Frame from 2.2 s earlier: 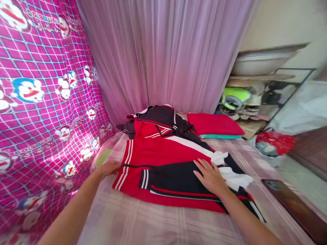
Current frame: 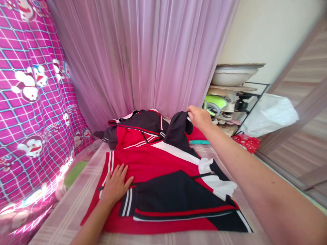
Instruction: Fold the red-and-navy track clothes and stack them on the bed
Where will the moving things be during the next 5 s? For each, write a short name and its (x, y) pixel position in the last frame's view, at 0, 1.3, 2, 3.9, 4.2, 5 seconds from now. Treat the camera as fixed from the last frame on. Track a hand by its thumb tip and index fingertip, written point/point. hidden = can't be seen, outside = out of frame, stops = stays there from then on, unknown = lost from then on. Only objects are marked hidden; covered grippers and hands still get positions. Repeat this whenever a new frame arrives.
red-and-navy track jacket: (163, 184) (166, 189) (168, 193) (171, 195) (167, 193) (167, 189)
left hand: (131, 177)/(128, 166) (115, 155)/(114, 153) (105, 180)/(109, 177) (130, 172)/(130, 163) stops
right hand: (188, 113)/(186, 112) (205, 161)/(198, 158) (210, 199)/(212, 197) (200, 154)/(199, 158) unknown

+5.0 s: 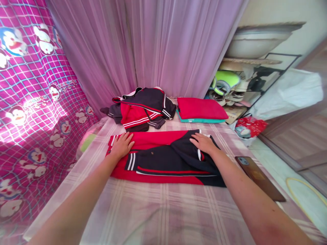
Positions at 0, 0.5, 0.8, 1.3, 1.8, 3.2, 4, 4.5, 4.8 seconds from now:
right hand: (190, 139)/(190, 136) (190, 136)/(189, 133) (193, 136)/(191, 133) (193, 147)/(190, 142) (194, 146)/(191, 142) (197, 144)/(194, 139) (225, 139)/(219, 139) (223, 154)/(224, 157) (220, 157)/(221, 159)

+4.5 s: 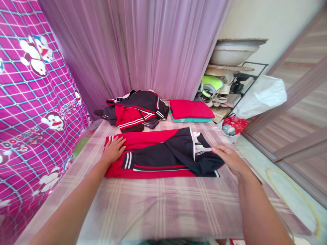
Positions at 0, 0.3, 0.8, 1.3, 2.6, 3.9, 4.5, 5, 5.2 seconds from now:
left hand: (124, 146)/(125, 140) (124, 147)/(126, 140) (124, 147)/(126, 140) (124, 147)/(126, 140) (158, 140)/(156, 135) (129, 144)/(127, 137) (119, 138)/(119, 136) (120, 130)/(116, 131) (123, 130)/(120, 127)
right hand: (211, 149)/(211, 152) (208, 150)/(209, 153) (193, 148)/(193, 152) (202, 148)/(200, 144) (174, 136)/(175, 132) (178, 136)/(179, 132) (183, 131)/(181, 128) (188, 130)/(188, 129) (188, 129)/(187, 126)

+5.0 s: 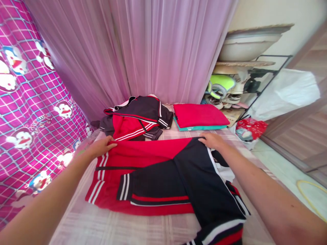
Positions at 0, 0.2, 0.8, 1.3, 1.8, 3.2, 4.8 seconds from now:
left hand: (117, 145)/(113, 146) (121, 143)/(119, 140) (127, 154)/(129, 152) (124, 158)/(125, 158) (139, 153)/(139, 143) (166, 190)/(168, 185) (120, 142)/(119, 141)
right hand: (198, 140)/(198, 139) (197, 139)/(196, 135) (175, 152)/(175, 144) (175, 152)/(175, 144) (175, 149)/(178, 142) (233, 167)/(224, 162) (235, 185)/(227, 181)

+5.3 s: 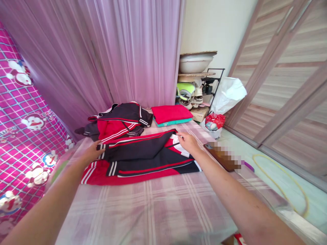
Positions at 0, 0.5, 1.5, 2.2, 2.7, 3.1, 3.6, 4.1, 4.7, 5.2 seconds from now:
red-and-navy track jacket: (146, 155) (146, 159) (144, 159) (143, 161) (143, 158) (144, 158) (146, 158) (148, 158) stops
left hand: (104, 148)/(103, 142) (109, 146)/(106, 140) (130, 150)/(127, 142) unknown
right hand: (179, 137)/(175, 135) (168, 136)/(168, 139) (164, 139)/(165, 135) (165, 134)/(170, 131) (154, 148)/(155, 142) (165, 149)/(165, 143) (156, 154)/(156, 147) stops

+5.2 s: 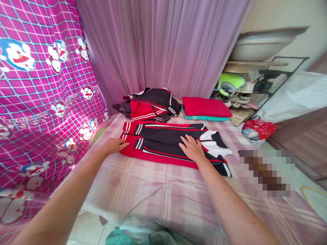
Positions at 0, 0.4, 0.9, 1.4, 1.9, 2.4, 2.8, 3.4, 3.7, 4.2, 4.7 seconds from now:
red-and-navy track jacket: (173, 144) (173, 145) (171, 144) (170, 144) (166, 142) (167, 142) (165, 141) (166, 141) stops
left hand: (128, 144)/(125, 147) (131, 140)/(123, 142) (131, 126)/(131, 123) (140, 122)/(140, 117) (150, 130)/(147, 125) (158, 136)/(156, 130) (157, 136)/(156, 130) (142, 139)/(144, 134) (125, 137)/(124, 135) (121, 140)/(120, 137) (118, 142)/(115, 141)

